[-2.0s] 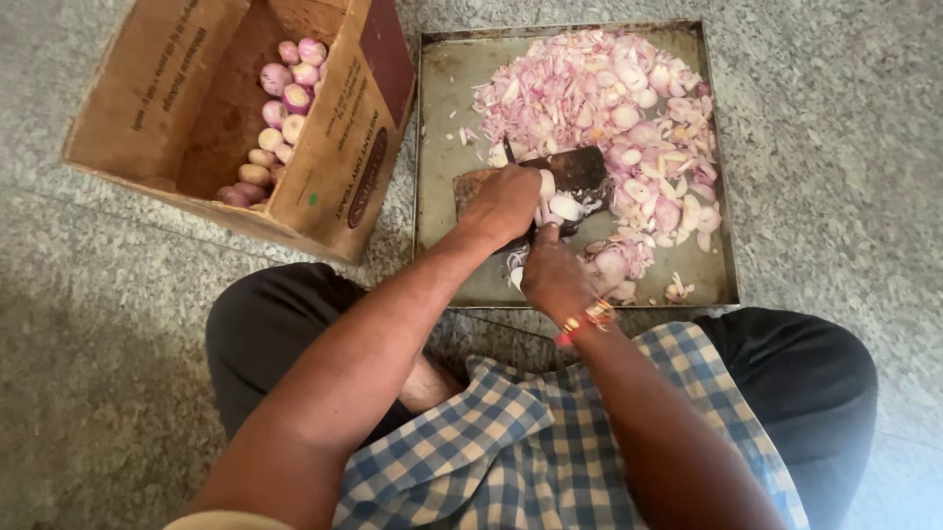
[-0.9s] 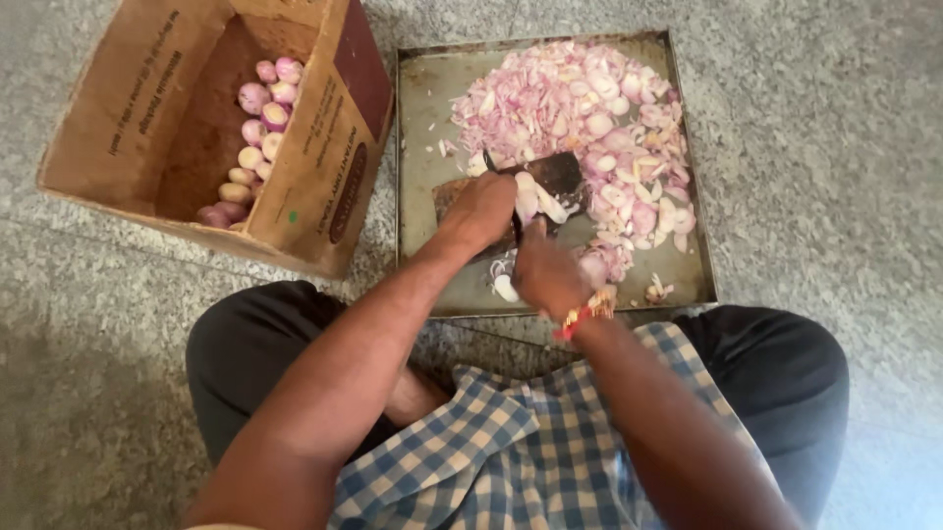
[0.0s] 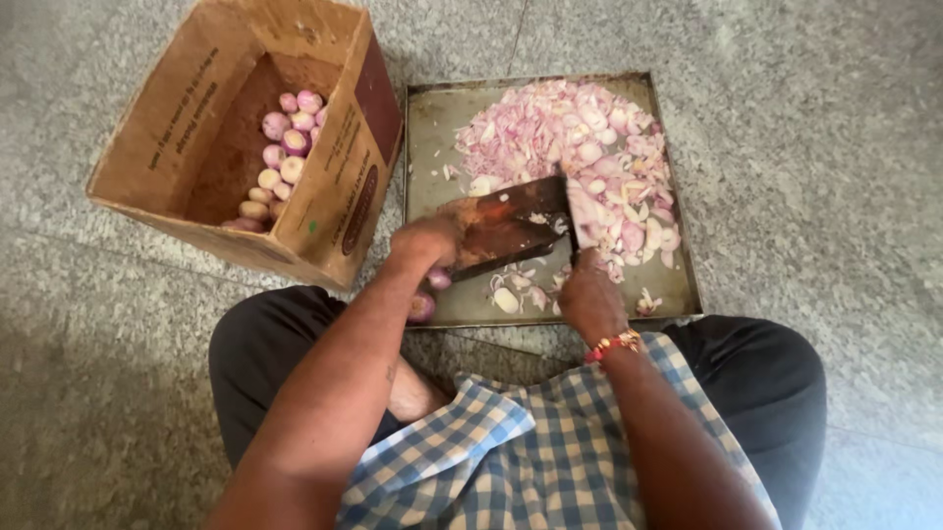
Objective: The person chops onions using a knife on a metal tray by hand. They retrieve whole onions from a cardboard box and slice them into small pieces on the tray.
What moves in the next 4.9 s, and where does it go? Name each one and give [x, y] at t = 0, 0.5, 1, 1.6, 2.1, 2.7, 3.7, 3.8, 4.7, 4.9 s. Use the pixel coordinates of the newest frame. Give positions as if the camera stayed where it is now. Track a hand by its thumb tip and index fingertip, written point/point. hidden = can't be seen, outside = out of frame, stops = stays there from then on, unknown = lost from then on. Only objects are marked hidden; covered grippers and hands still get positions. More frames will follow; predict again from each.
black knife: [570, 224] [577, 210] [500, 230] [494, 225] [491, 226] [504, 212] [491, 205] stops
peeled red onion: [439, 275] [420, 240] [490, 235] [493, 235] [498, 229] [500, 228] [509, 224] [511, 219] stops
left hand: [444, 263]/[447, 250] [440, 236]/[429, 227] [491, 232]/[493, 231] [489, 231]/[492, 228] [490, 233]/[493, 230] [497, 230]/[497, 229] [507, 219]/[505, 223] [511, 225]/[507, 227] [506, 214]/[507, 222] [498, 222]/[499, 223]
right hand: [573, 281]/[588, 260] [577, 284]/[597, 263] [523, 294]/[535, 268] [519, 290]/[533, 249] [516, 281]/[530, 247] [530, 277]/[539, 259] [516, 277]/[531, 243] stops

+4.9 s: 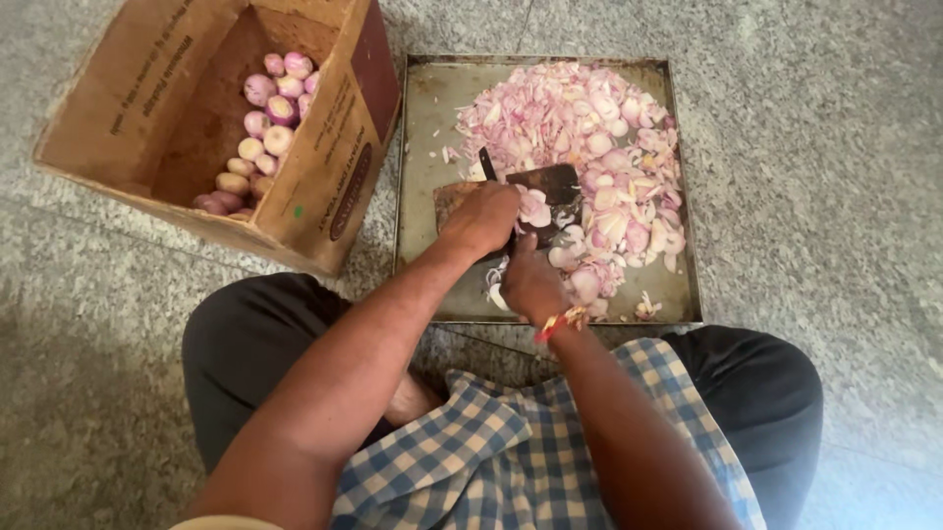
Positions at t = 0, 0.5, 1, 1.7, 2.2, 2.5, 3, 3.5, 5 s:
black knife: [500, 191] [588, 206] [583, 213] [512, 228] [502, 218] [499, 214] [487, 202] [489, 199] [500, 209]
peeled red onion: hidden [418, 303] [423, 300] [501, 224] [503, 222] [503, 218] [499, 218] [502, 216] [511, 220]
left hand: [506, 213]/[506, 213] [438, 274]/[442, 256] [415, 311]/[435, 292] [494, 224]/[495, 219] [493, 230]/[492, 223] [497, 217]/[494, 215] [497, 220]/[490, 221] [505, 211]/[493, 214] [500, 217]/[506, 215]
right hand: [519, 264]/[533, 237] [585, 278]/[605, 256] [583, 283]/[602, 259] [524, 291]/[537, 269] [524, 270]/[537, 235] [521, 269]/[535, 233] [502, 263]/[517, 234] [505, 269]/[523, 237] [512, 266]/[525, 239]

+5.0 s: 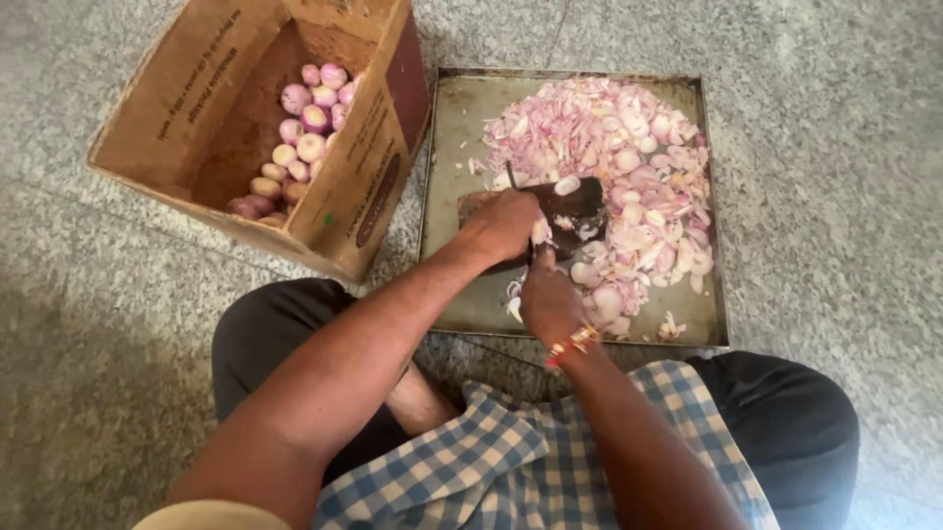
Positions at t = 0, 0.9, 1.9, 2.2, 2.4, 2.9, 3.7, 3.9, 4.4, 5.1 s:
black knife: [525, 218] [517, 201] [526, 202] [530, 201] [522, 199] [534, 233] [519, 229] [607, 205] [742, 215] [815, 222]
peeled red onion: [535, 230] [533, 225] [541, 216] [543, 214] [541, 216] [537, 211] hidden hidden hidden hidden
left hand: [524, 226]/[530, 224] [523, 214]/[524, 216] [529, 206]/[532, 207] [531, 210]/[534, 210] [533, 208]/[532, 210] [529, 203]/[528, 202] [484, 203]/[481, 184] [503, 274]/[514, 181] [507, 284]/[533, 193] [661, 326]/[680, 279]
right hand: [534, 276]/[548, 248] [527, 272]/[545, 248] [542, 277]/[557, 244] [546, 272]/[561, 239] [539, 268]/[554, 243] [539, 275]/[557, 239] [545, 295]/[557, 262] [608, 274]/[628, 249] [688, 284]/[716, 276] [741, 268]/[760, 272]

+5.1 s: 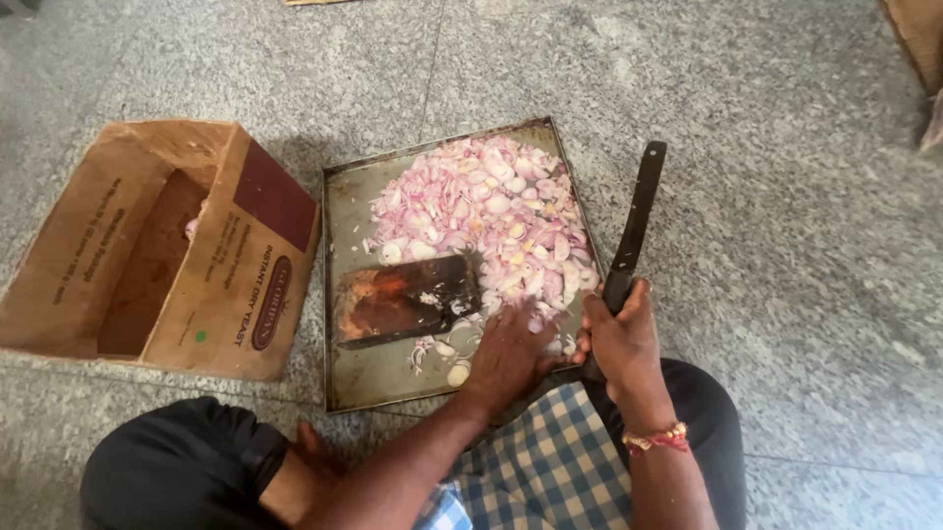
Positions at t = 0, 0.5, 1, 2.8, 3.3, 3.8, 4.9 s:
black knife: [634, 236] [618, 234] [615, 237] hidden hidden [573, 278] [529, 257]
pile of sliced onions: [489, 221] [472, 203] [458, 199] [437, 213] stops
left hand: [559, 360]/[566, 310] [551, 238]/[558, 213] [498, 215]/[490, 194] [244, 262]/[224, 218] [252, 250]/[256, 234] [249, 216]/[226, 205] [356, 345]/[356, 323]

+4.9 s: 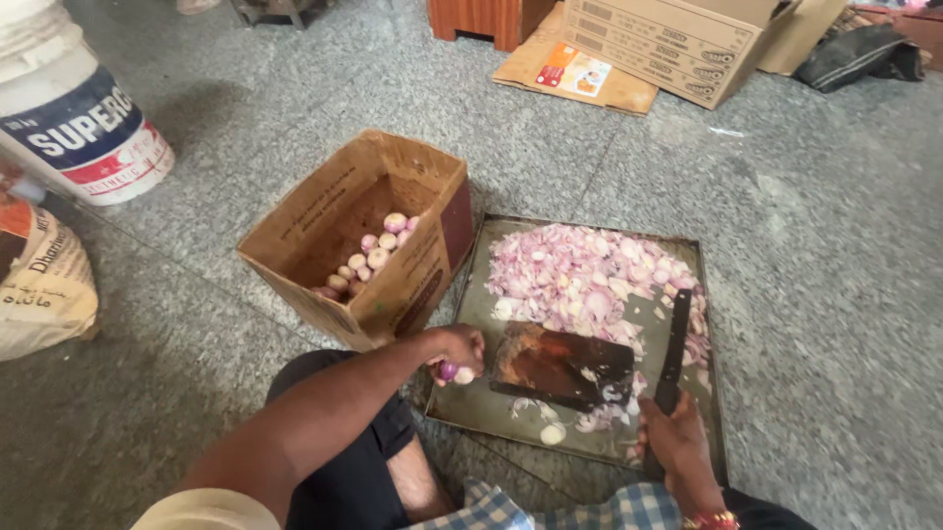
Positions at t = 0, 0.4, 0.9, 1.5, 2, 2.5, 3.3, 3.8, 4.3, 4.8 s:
black knife: [675, 353] [670, 356] [678, 375] [649, 380] [649, 363] [667, 354] [666, 355] [647, 353] [549, 377] [593, 377]
small purple onion: [445, 370] [474, 389] [474, 389] [474, 389] [474, 389] [474, 389] [474, 389] [474, 389] [474, 389] hidden
small pink and white onion: [463, 374] [462, 416] stops
purple onion with yellowish top: hidden hidden hidden hidden hidden [497, 308] [485, 341] stops
round pink onion: hidden hidden hidden hidden hidden [466, 343] [448, 373] stops
large peeled red onion: hidden hidden hidden hidden hidden hidden hidden hidden [433, 205] [540, 370]
left hand: [485, 367]/[485, 348] [475, 390]/[488, 353] [418, 233]/[426, 216] [443, 242]/[445, 236] [449, 227]/[452, 232] [515, 329]/[499, 297] [450, 206]/[459, 208] [428, 254]/[424, 254] [445, 216]/[445, 194] [541, 393]/[541, 351]
right hand: [640, 399]/[654, 398] [639, 404]/[653, 405] [650, 424]/[666, 424] [623, 426]/[640, 429] [621, 407]/[638, 409] [636, 399]/[650, 402] [638, 406]/[654, 410] [621, 398]/[636, 402] [557, 430]/[572, 413] [580, 425]/[616, 414]

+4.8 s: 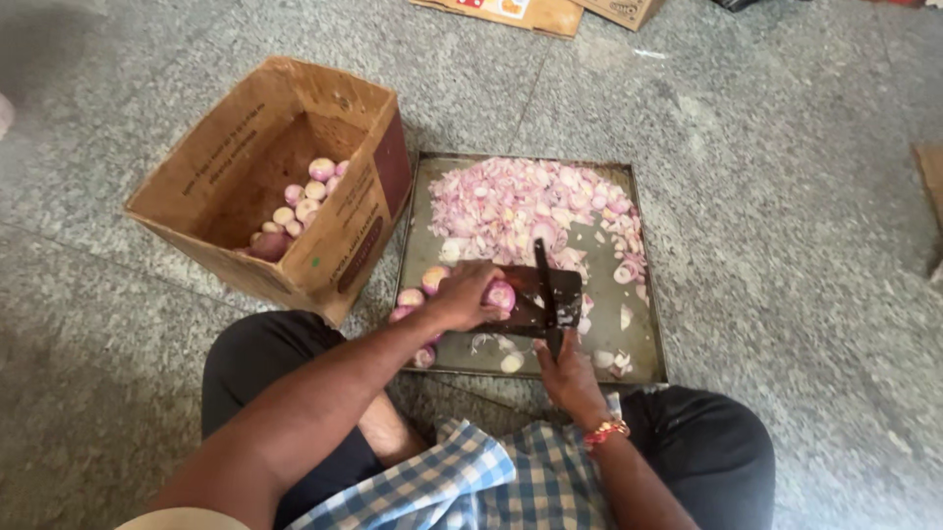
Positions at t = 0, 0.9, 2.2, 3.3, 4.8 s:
black knife: [547, 297] [517, 295] [509, 288] [512, 290] [506, 283]
left hand: [502, 318]/[497, 280] [505, 298]/[505, 294] [500, 297]/[501, 293] [501, 304]/[494, 293] [505, 293]/[510, 289]
right hand: [539, 341]/[569, 327] [532, 344]/[541, 323] [525, 338]/[535, 322] [521, 343]/[534, 325] [514, 330]/[523, 317]

